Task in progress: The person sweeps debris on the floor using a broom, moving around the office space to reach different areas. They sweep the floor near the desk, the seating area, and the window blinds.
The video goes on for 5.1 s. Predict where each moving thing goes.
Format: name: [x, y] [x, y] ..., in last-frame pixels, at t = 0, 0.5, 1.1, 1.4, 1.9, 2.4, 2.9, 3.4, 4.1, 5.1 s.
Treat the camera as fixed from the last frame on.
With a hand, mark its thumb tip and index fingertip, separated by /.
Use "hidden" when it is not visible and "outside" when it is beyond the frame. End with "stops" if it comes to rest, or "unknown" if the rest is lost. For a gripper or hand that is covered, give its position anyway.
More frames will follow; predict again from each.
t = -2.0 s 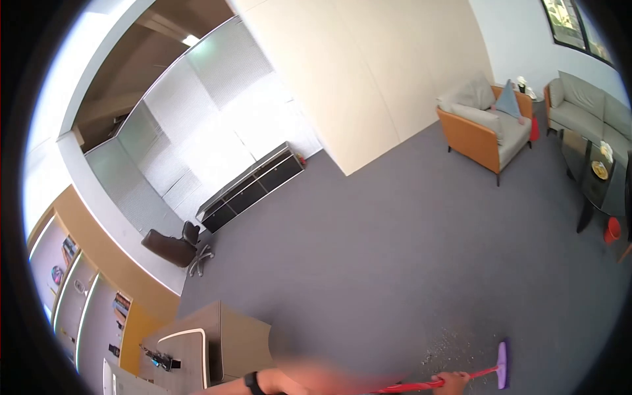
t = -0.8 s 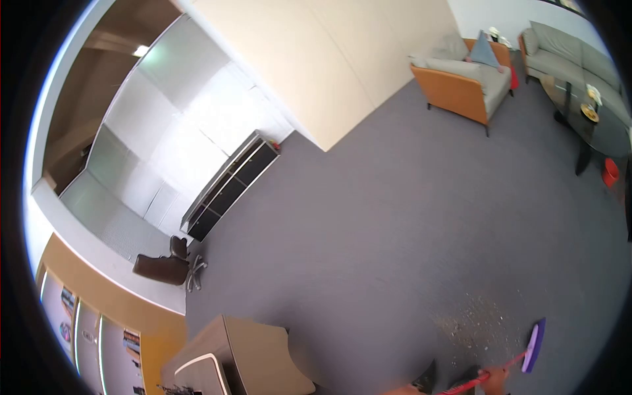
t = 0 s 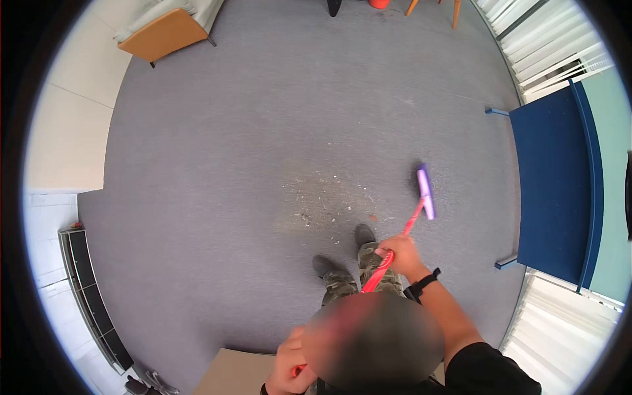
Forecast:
purple broom with red handle: [407, 231] [405, 234] [404, 237] [417, 255] [361, 251] [389, 274] [347, 291] [293, 285] [257, 279] [251, 263]

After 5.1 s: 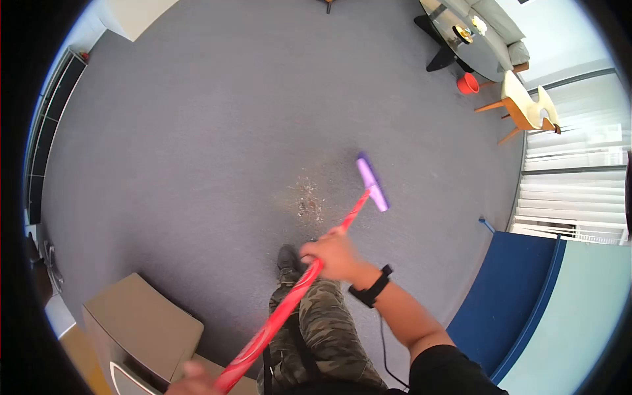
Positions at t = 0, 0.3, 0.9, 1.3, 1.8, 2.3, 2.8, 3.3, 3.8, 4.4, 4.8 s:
purple broom with red handle: [344, 226] [380, 212] [382, 204] [360, 210] [379, 226] [374, 205] [334, 217] [381, 249] [348, 220] [359, 205] [370, 225]
left hand: outside [327, 296]/[321, 303] [267, 386]/outside outside [343, 392]/[316, 394] outside outside [315, 366]/[312, 372] unknown
right hand: [311, 263]/[310, 260] [366, 216]/[371, 208] [345, 240]/[343, 236] [327, 253]/[328, 248] [340, 257]/[342, 257] [342, 242]/[345, 236] [307, 255]/[308, 250] [356, 266]/[359, 264] [301, 263]/[307, 258] [369, 254]/[369, 236] [392, 302]/[402, 276]

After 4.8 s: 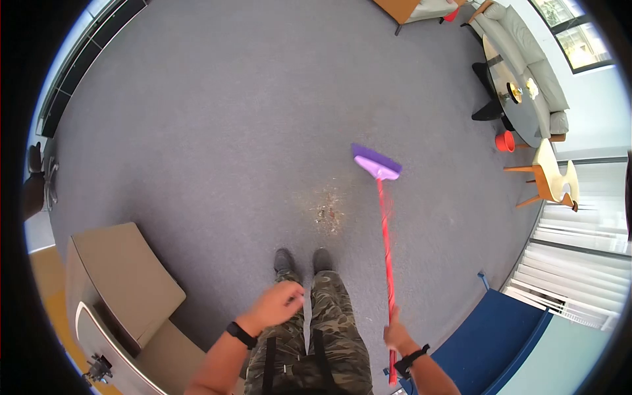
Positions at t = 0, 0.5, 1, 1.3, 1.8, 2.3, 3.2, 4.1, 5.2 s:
purple broom with red handle: [387, 252] [379, 237] [358, 270] [374, 246] [365, 309] [362, 307] [396, 265] [377, 178] [297, 197]
left hand: [304, 303]/[302, 296] [242, 316]/[241, 316] [232, 313]/[235, 314] [235, 324]/[239, 325] [219, 355]/[223, 356] [202, 372]/[206, 374] [171, 348]/[175, 352] [171, 153]/[172, 161] [168, 99]/[167, 104]
right hand: [385, 329]/[401, 308] [392, 347]/[403, 330] [384, 366]/[389, 351] [392, 349]/[397, 336] [378, 385]/[382, 374] [362, 361]/[368, 349] [382, 308]/[386, 297] [364, 267]/[373, 251] [260, 329]/[281, 314]

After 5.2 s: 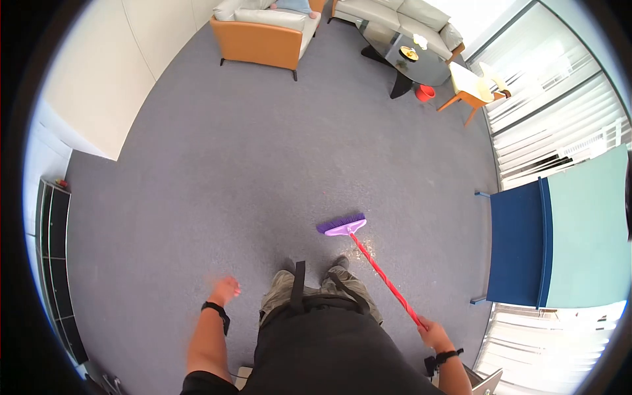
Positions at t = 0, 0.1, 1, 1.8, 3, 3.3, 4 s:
purple broom with red handle: [376, 267] [377, 271] [410, 243] [368, 263] [393, 282] [354, 276] [368, 276]
left hand: [235, 281]/[237, 285] [241, 288]/[242, 291] [255, 244]/[253, 250] [301, 163]/[299, 166] [306, 139]/[304, 143] [277, 145]/[275, 148] [314, 159]/[312, 162]
right hand: [417, 325]/[416, 313] [415, 337]/[417, 325] [406, 298]/[410, 289] [326, 329]/[331, 327] [358, 304]/[361, 307] [304, 308]/[311, 310] [304, 298]/[321, 306]

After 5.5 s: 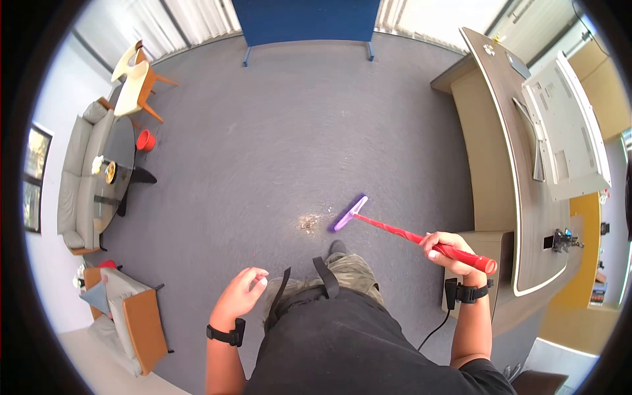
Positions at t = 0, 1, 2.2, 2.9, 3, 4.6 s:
purple broom with red handle: [397, 231] [439, 250] [495, 249] [326, 231] [321, 232] [353, 77]
left hand: [264, 282]/[264, 275] [352, 208]/[348, 204] [301, 253]/[298, 250] [263, 270]/[269, 240] [258, 269]/[264, 245] [306, 54]/[297, 72]
right hand: [427, 252]/[430, 253] [457, 265]/[456, 274] [540, 269]/[526, 270] [295, 246]/[300, 243] [291, 248]/[297, 246] [339, 117]/[345, 118]

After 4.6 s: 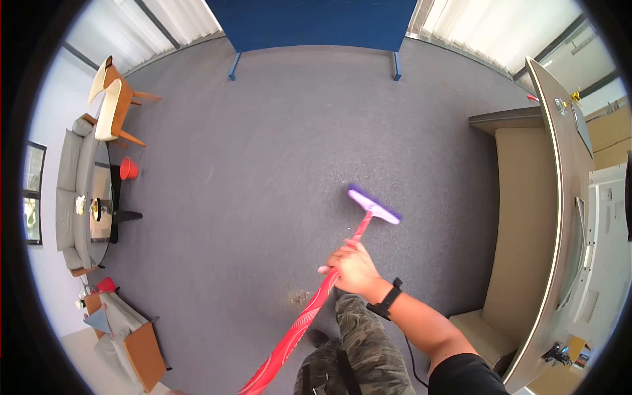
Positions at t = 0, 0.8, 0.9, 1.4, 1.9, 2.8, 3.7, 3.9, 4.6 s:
purple broom with red handle: [354, 241] [329, 272] [321, 267] [325, 312] [286, 355] [297, 373] [268, 375] [259, 382] [264, 382]
right hand: [327, 271]/[336, 268] [320, 283]/[323, 281] [319, 277]/[320, 274] [324, 317]/[321, 313] [293, 350]/[293, 347] [301, 363]/[302, 360] [280, 374]/[278, 372] [275, 381]/[272, 380] [285, 383]/[281, 381]

